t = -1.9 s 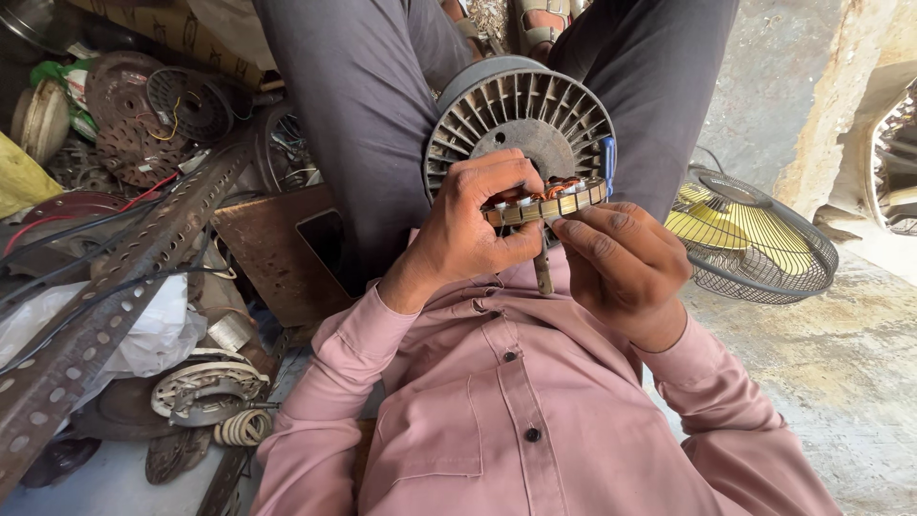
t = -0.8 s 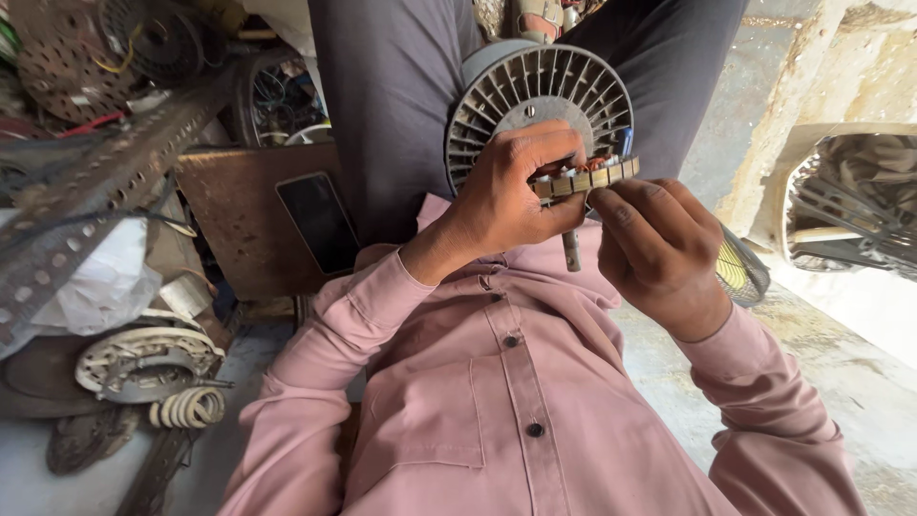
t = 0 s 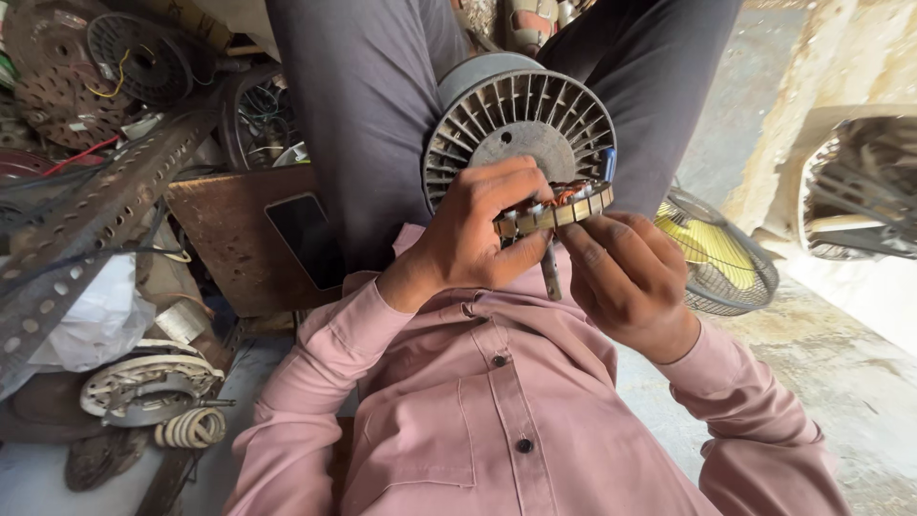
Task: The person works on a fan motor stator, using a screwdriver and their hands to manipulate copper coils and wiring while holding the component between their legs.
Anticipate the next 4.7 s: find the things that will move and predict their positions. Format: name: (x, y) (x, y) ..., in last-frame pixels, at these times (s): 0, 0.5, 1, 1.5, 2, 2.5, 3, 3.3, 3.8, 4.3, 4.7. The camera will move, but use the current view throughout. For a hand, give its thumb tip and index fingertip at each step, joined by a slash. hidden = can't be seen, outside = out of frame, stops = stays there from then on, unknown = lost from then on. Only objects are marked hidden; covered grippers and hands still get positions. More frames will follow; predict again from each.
fan motor stator with copper coils: (553, 212) (550, 218) (552, 204) (549, 207) (549, 202) (550, 224) (546, 229) (554, 227) (546, 230) (545, 227) (544, 221)
left hand: (540, 228)/(538, 204) (561, 235)/(543, 200) (560, 216)/(568, 206) (550, 226)/(555, 206) (550, 234)/(562, 209) (550, 241)/(553, 208) (556, 238)/(554, 212) (565, 246)/(571, 193) (547, 245)/(545, 199) (544, 260)/(533, 218) (536, 241)/(519, 213)
right hand: (576, 233)/(570, 217) (582, 244)/(603, 242) (586, 245)/(615, 257) (576, 242)/(624, 256) (557, 252)/(586, 254) (576, 251)/(587, 251) (568, 249)/(596, 260) (585, 248)/(612, 261) (587, 245)/(611, 254) (589, 246)/(619, 224) (588, 241)/(616, 219)

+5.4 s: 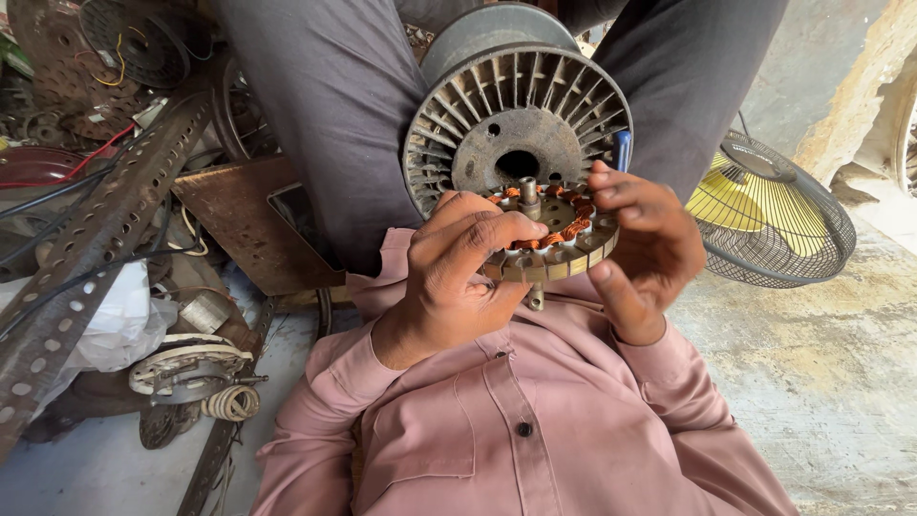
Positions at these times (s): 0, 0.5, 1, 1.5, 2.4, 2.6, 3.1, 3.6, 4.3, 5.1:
blue-handled screwdriver: (623, 153) (623, 153) (623, 153) (625, 167) (764, 308) (742, 319) (707, 341) (692, 328) (840, 250) (620, 152)
left hand: (543, 253)/(535, 226) (543, 260)/(529, 230) (539, 256)/(525, 228) (534, 244)/(527, 214) (544, 284)/(521, 256) (547, 284)/(523, 260) (543, 284)/(524, 263) (545, 289)/(520, 262) (541, 285)/(517, 254) (530, 246)/(529, 232)
right hand: (594, 263)/(623, 214) (570, 281)/(576, 244) (587, 272)/(596, 236) (617, 213)/(634, 166) (747, 332)/(742, 285) (720, 321)/(695, 295) (648, 332)/(644, 309) (645, 324)/(636, 304) (768, 216)/(743, 211) (614, 191)/(629, 194)

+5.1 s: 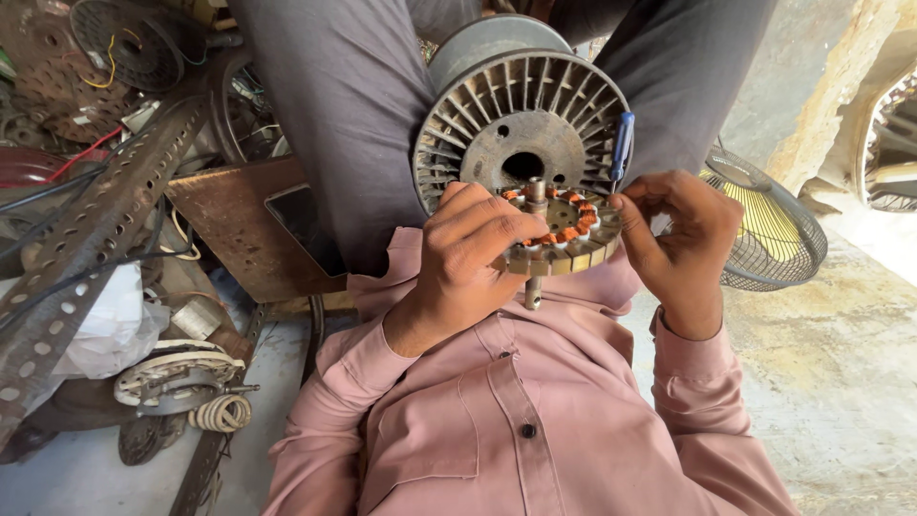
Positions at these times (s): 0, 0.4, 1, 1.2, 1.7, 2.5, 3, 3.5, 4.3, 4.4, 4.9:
fan motor stator with copper coils: (545, 229) (546, 229) (546, 233) (546, 231) (545, 225) (546, 224) (496, 182) (501, 167) (530, 194) (548, 212) (556, 225)
left hand: (536, 243)/(536, 227) (540, 242)/(537, 220) (520, 243)/(525, 228) (526, 243)/(531, 227) (536, 236)/(530, 218) (544, 267)/(528, 239) (446, 199)/(453, 170) (424, 178)/(444, 142) (503, 259)/(478, 216) (530, 294)/(506, 252) (571, 257)/(545, 201)
right hand: (614, 193)/(628, 196) (607, 250)/(627, 221) (601, 249)/(617, 232) (602, 243)/(618, 226) (605, 236)/(617, 212) (604, 225)/(616, 208) (564, 226)/(568, 180) (526, 242)/(540, 203) (604, 216)/(592, 182) (623, 186)/(597, 161) (555, 129)/(524, 115)

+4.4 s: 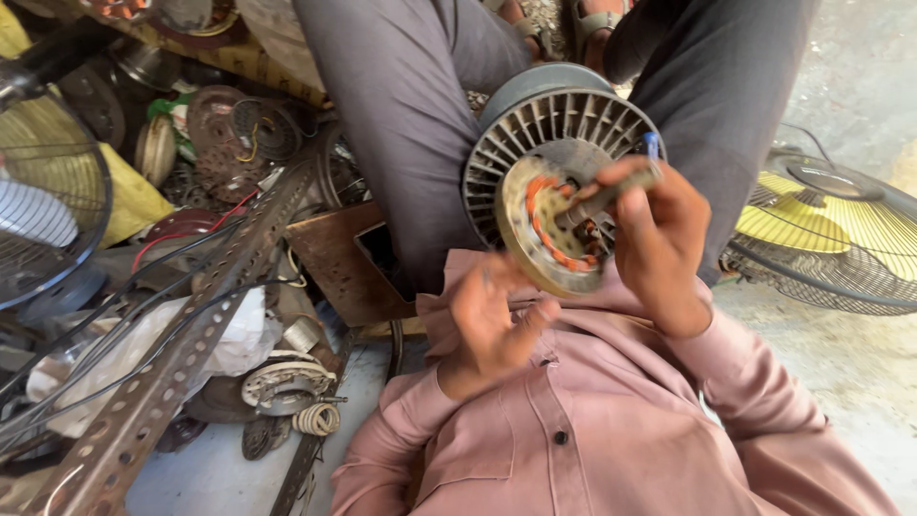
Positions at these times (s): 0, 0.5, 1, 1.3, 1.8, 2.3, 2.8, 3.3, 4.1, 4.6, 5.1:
fan motor stator with copper coils: (555, 225) (565, 237) (551, 205) (551, 207) (553, 209) (543, 201) (559, 208) (562, 213) (571, 209) stops
blue-handled screwdriver: (620, 166) (620, 166) (620, 166) (620, 166) (620, 166) (620, 166) hidden hidden (735, 269) (732, 273) (720, 285)
left hand: (552, 304)/(528, 267) (579, 263)/(547, 215) (561, 235)/(533, 202) (559, 237)/(535, 204) (555, 234)/(537, 200) (551, 237)/(530, 202) (566, 248)/(547, 207) (568, 248)/(550, 210) (576, 243)/(558, 206) stops
right hand: (619, 195)/(595, 176) (558, 154)/(533, 147) (615, 192)/(603, 174) (598, 214)/(601, 182) (587, 214)/(598, 194) (632, 171)/(649, 139) (626, 220)/(649, 139) (694, 218)/(697, 178) (614, 251)/(637, 246) (616, 246)/(632, 242) (608, 246)/(623, 245)

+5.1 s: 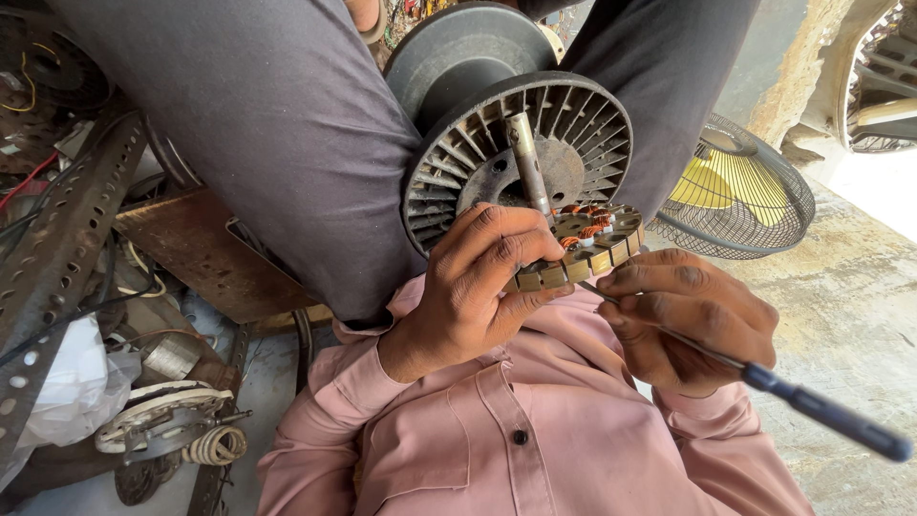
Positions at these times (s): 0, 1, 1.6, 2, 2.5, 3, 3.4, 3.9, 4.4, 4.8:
fan motor stator with copper coils: (565, 248) (565, 245) (572, 245) (575, 245) (573, 246) (573, 244) (574, 247) (561, 247) (581, 242) (581, 235)
blue-handled screwdriver: (754, 376) (728, 381) (737, 358) (762, 309) (776, 338) (769, 340) (783, 359) (826, 316) (787, 300) (792, 290)
left hand: (573, 291)/(553, 247) (573, 284)/(555, 243) (577, 286)/(557, 244) (579, 286)/(559, 245) (577, 286)/(558, 244) (579, 287)/(559, 243) (578, 287)/(559, 245) (579, 279)/(564, 243) (587, 263)/(597, 229) (578, 263)/(583, 224)
right hand: (609, 298)/(628, 300) (597, 288)/(616, 286) (611, 291)/(630, 288) (630, 282)/(641, 276) (626, 285)/(644, 285) (615, 285)/(633, 277) (627, 290)/(643, 291) (701, 294)/(700, 279) (633, 274)/(641, 261) (623, 275)/(639, 258)

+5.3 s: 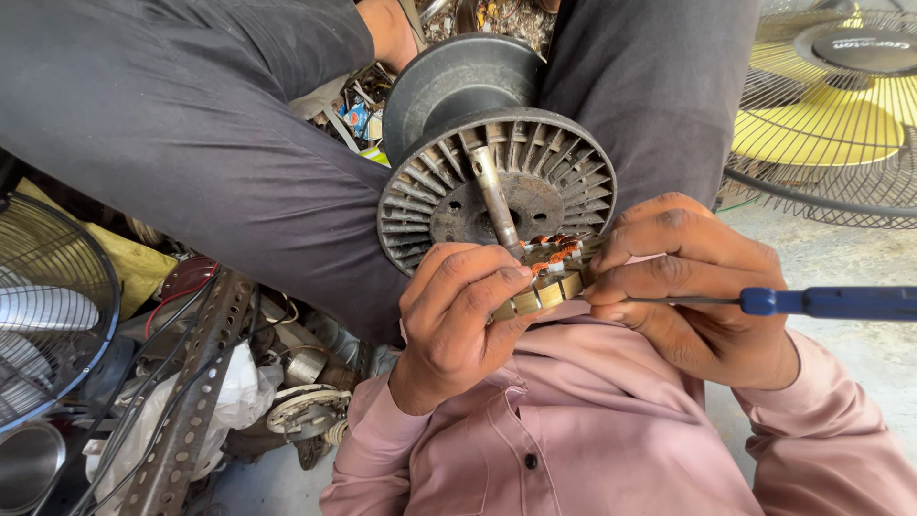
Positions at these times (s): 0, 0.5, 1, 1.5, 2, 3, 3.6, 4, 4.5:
blue-handled screwdriver: (755, 301) (746, 304) (732, 352) (748, 348) (747, 341) (743, 278) (742, 272) (724, 282) (711, 277)
left hand: (549, 300)/(521, 270) (546, 302)/(523, 275) (526, 295)/(522, 275) (536, 302)/(516, 275) (539, 301)/(514, 276) (547, 310)/(510, 277) (534, 312)/(546, 324) (532, 319)/(539, 335) (555, 335)/(520, 349)
right hand: (598, 319)/(599, 292) (599, 323)/(596, 297) (588, 337)/(592, 298) (588, 345)/(601, 304) (585, 335)/(600, 300) (605, 339)/(605, 310) (611, 340)/(611, 318) (607, 350)/(602, 327) (606, 357)/(606, 335)

